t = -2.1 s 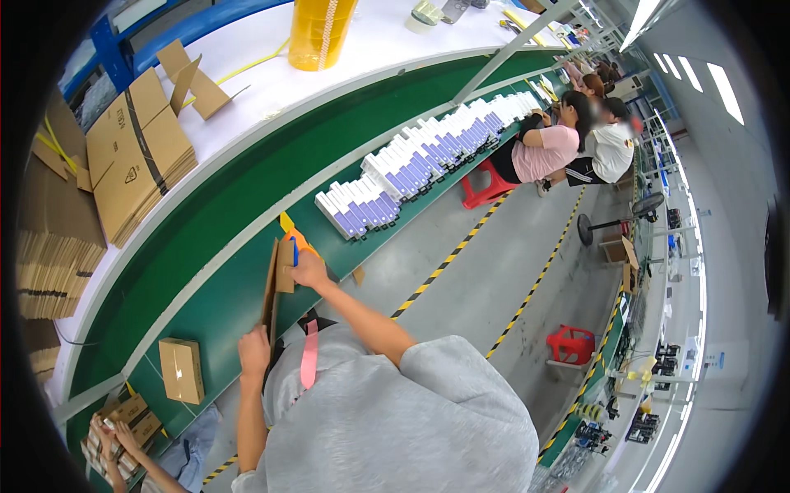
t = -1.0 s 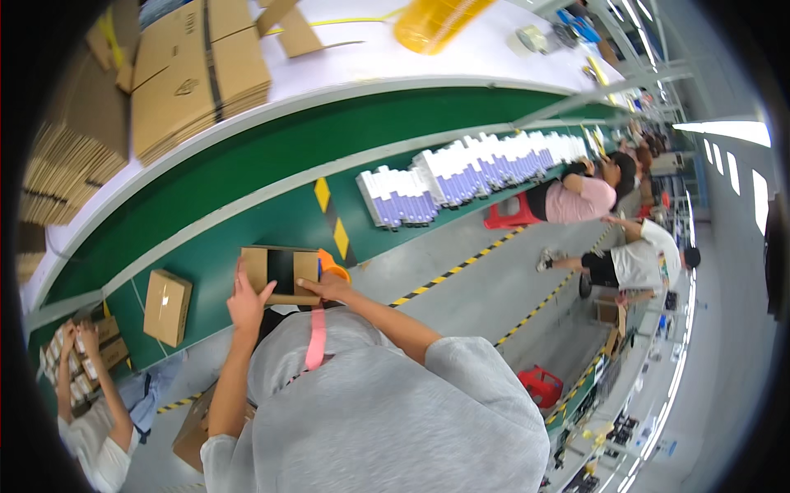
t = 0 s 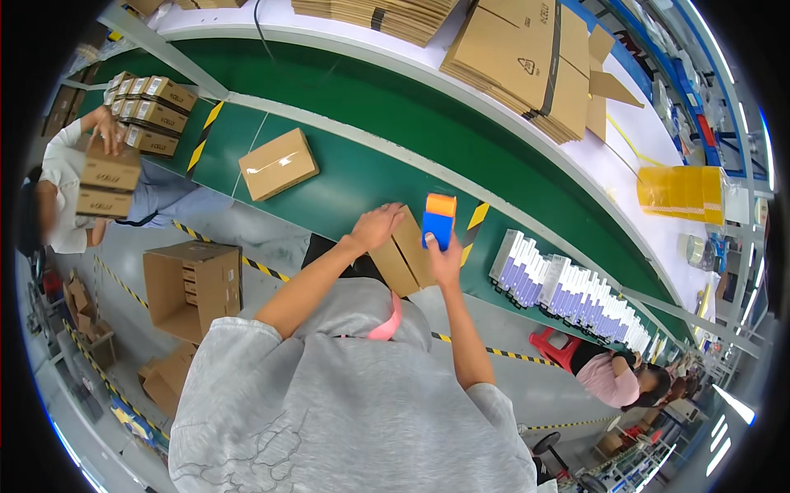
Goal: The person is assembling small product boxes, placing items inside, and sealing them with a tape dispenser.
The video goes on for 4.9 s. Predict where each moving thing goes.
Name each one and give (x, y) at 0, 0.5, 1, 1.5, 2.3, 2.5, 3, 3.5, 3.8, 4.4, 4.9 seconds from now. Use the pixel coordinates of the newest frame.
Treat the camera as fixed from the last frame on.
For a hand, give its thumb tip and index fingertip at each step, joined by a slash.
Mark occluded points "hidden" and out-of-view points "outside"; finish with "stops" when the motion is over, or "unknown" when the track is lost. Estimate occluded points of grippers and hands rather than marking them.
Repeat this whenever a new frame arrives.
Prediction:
small brown cardboard box: (402, 250) (410, 247) (401, 248) (401, 248) (396, 246) (395, 247) (406, 247) (414, 252) (417, 252) (406, 245) (356, 210)
orange and blue tape dispenser: (438, 221) (419, 277) (417, 269) (408, 253) (403, 248) (402, 249) (407, 256) (452, 324) (437, 314) (428, 286) (450, 237)
left hand: (402, 215)/(401, 205) (398, 225)/(394, 227) (403, 228)/(401, 226) (390, 206)/(389, 204) (390, 210)/(392, 222) (380, 213)/(372, 218) (404, 215)/(412, 203) (403, 213)/(407, 202) (401, 213)/(404, 203) (373, 202)/(379, 215) (358, 227)/(359, 212)
right hand: (432, 233)/(436, 234) (419, 283)/(418, 285) (417, 273)/(418, 285) (407, 249)/(412, 271) (402, 243)/(409, 263) (401, 245)/(410, 263) (406, 258)/(418, 275) (451, 324)/(456, 345) (432, 312)/(445, 325) (402, 291)/(414, 293) (494, 265)/(513, 261)

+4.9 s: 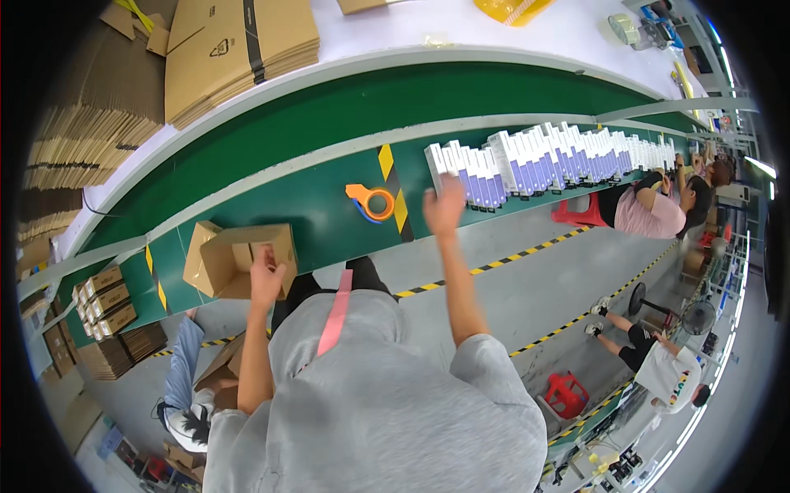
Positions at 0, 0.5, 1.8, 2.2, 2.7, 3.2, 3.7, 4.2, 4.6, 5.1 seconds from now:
small brown cardboard box: (249, 261) (269, 263) (298, 285) (308, 255) (310, 252) (303, 258) (318, 252) (330, 250) (334, 248) (328, 254)
orange and blue tape dispenser: (372, 202) (372, 202) (372, 202) (372, 202) (372, 202) (369, 200) (374, 213) (374, 194) (394, 179) (354, 237)
bunch of white and purple product packs: hidden hidden (283, 261) (300, 256) (313, 245) (310, 250) (327, 235) hidden hidden hidden
left hand: (284, 260)/(277, 248) (300, 269)/(295, 260) (283, 264)/(281, 257) (285, 259)/(284, 254) (288, 259)/(286, 253) (305, 270)/(284, 250) (324, 241)/(292, 233) (326, 243)/(299, 229) (330, 244)/(305, 234) (326, 252)/(302, 238)
right hand: (433, 194)/(446, 178) (503, 174)/(547, 169) (317, 283)/(290, 234) (323, 277)/(297, 242) (327, 261)/(310, 245) (362, 209)/(364, 210) (329, 226)/(329, 212) (370, 225)/(369, 207) (374, 193)/(393, 188) (343, 239)/(359, 241)

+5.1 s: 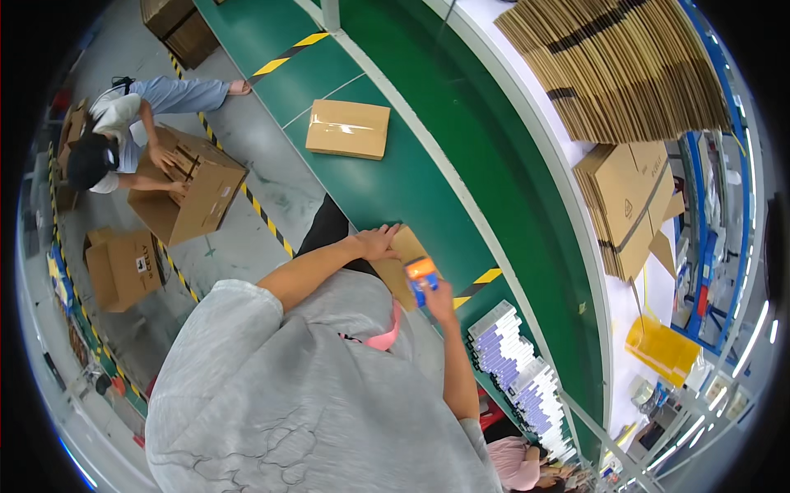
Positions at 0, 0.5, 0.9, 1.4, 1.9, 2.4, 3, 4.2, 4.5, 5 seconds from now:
small brown cardboard box: (401, 264) (404, 264) (404, 264) (404, 264) (408, 264) (409, 262) (414, 266) (393, 262) (366, 235) (371, 212)
orange and blue tape dispenser: (422, 279) (415, 283) (423, 288) (423, 290) (425, 290) (427, 286) (428, 310) (416, 297) (407, 263) (411, 272)
left hand: (396, 256)/(395, 224) (405, 259)/(404, 262) (380, 227)/(379, 227) (379, 232)/(379, 229) (387, 233)/(387, 230) (406, 235)/(399, 240) (403, 222)/(396, 228) (385, 199)/(377, 204) (362, 187)/(364, 201) (373, 230)/(402, 193)
right hand: (426, 277)/(425, 288) (411, 286)/(412, 288) (418, 286)/(421, 297) (418, 284)/(426, 301) (418, 285)/(430, 299) (421, 280)/(431, 298) (426, 307)/(436, 324) (414, 292)/(410, 302) (411, 264)/(401, 263) (415, 270)/(405, 273)

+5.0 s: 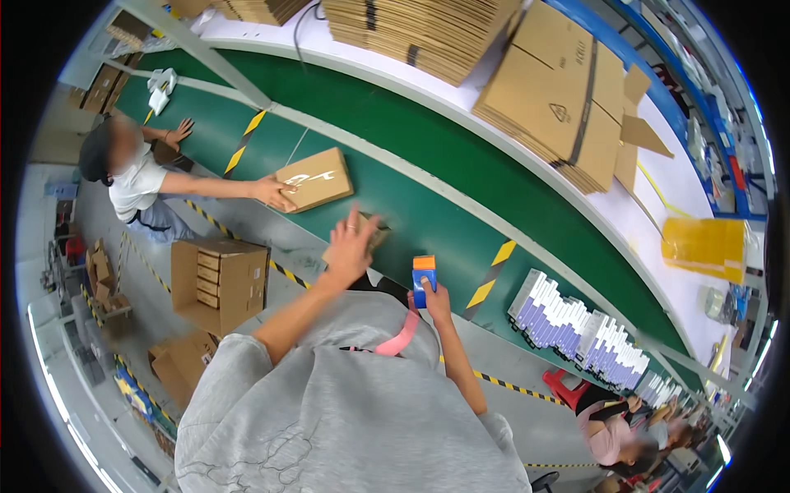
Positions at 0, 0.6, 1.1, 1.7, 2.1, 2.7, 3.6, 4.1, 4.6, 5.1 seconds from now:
small brown cardboard box: (360, 240) (282, 160) stops
orange and blue tape dispenser: (425, 280) (442, 303) (440, 303) (448, 299) (473, 291) (500, 273) (510, 259) (528, 255) (462, 267) (457, 288)
small brown cardboard box: hidden (553, 92) (563, 85) outside (392, 195) (450, 262) (452, 263) (452, 263) (416, 254) (421, 258)
left hand: (366, 255)/(375, 213) (383, 158)/(388, 146) (546, 143)/(569, 110) (507, 32)/(512, 4) (301, 227)/(306, 210) (395, 279)/(414, 265) (419, 291)/(423, 276) (416, 278)/(418, 266) (399, 228)/(393, 222) (414, 274)/(399, 234)
right hand: (426, 276)/(420, 282) (444, 297)/(437, 302) (443, 300)/(433, 305) (448, 300)/(438, 300) (467, 293)/(460, 288) (510, 260)/(502, 258) (507, 252)/(505, 251) (510, 260)/(518, 250) (443, 284)/(456, 271) (442, 283)/(453, 280)

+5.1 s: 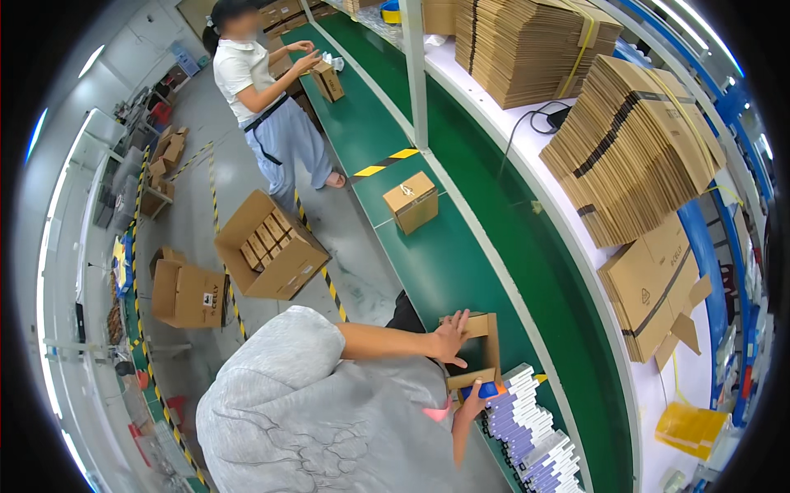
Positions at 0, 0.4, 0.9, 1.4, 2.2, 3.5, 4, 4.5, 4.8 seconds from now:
orange and blue tape dispenser: (485, 389) (487, 394) (528, 378) (504, 355) (462, 385) (449, 396) (461, 398) (460, 394) (466, 406)
small brown cardboard box: (473, 351) (467, 357) (463, 356) (458, 361) (467, 360) (466, 353) stops
left hand: (463, 361)/(470, 324) (461, 359)/(466, 323) (460, 351)/(473, 320) (470, 353)/(477, 329) (466, 340)/(465, 338) (451, 385)/(447, 386) (464, 381)/(461, 381) (470, 350)/(472, 353) (473, 376)/(479, 380)
right hand: (478, 380)/(484, 381) (475, 382)/(477, 384) (520, 380)/(521, 379) (490, 353)/(496, 360) (461, 388)/(461, 389) (439, 408)/(450, 393) (458, 402)/(461, 398) (455, 400)/(464, 395) (461, 419)/(472, 413)

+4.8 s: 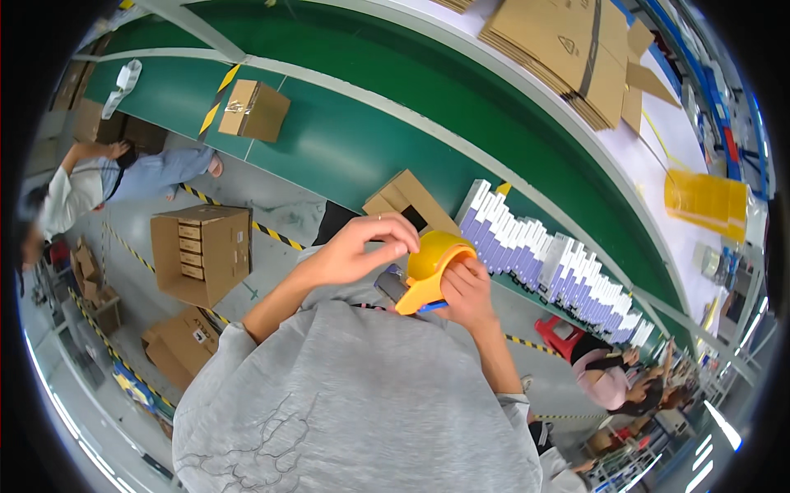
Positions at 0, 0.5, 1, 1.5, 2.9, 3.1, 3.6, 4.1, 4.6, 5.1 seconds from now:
orange and blue tape dispenser: (428, 274) (443, 296) (394, 299) (342, 337) (272, 351) (280, 345) (256, 357) (243, 355) (241, 386) (248, 360)
left hand: (404, 244)/(414, 243) (405, 306)/(412, 294) (361, 325)/(359, 303) (321, 352)/(321, 346) (254, 360)/(250, 365) (249, 366)/(246, 370) (228, 371)/(237, 378) (209, 369)/(221, 380) (220, 414)/(222, 409) (235, 370)/(229, 367)
right hand: (432, 291)/(439, 279) (453, 312)/(457, 308) (416, 312)/(407, 301) (361, 324)/(354, 323) (281, 373)/(291, 347) (291, 369)/(300, 343) (275, 348)/(284, 334) (260, 348)/(260, 321) (257, 378)/(263, 351) (242, 352)/(256, 345)

